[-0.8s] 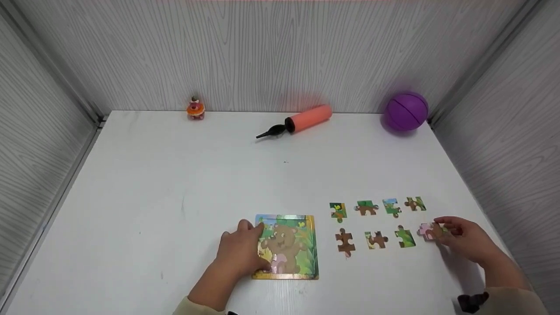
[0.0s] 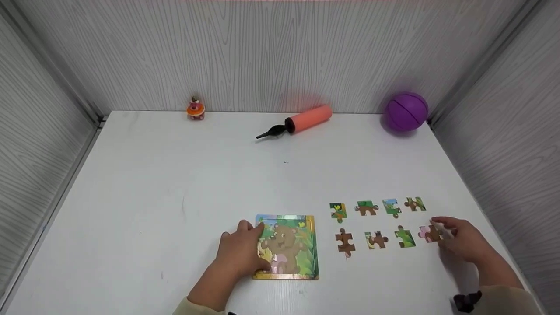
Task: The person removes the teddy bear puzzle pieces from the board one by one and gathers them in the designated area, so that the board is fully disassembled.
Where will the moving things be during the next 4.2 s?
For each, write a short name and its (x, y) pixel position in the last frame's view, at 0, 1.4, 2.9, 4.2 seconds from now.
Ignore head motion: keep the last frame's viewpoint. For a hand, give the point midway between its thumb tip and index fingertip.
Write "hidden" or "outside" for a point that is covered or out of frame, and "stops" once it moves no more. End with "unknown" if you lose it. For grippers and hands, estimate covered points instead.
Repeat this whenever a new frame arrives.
right hand: (432, 226) (316, 231) (275, 265) (273, 259)

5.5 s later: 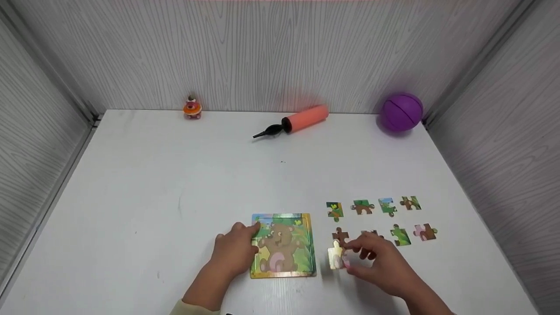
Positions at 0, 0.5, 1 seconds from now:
yellow and pink corner puzzle piece: (338, 256) (351, 266) (352, 271)
right hand: (338, 253) (352, 263) (354, 269)

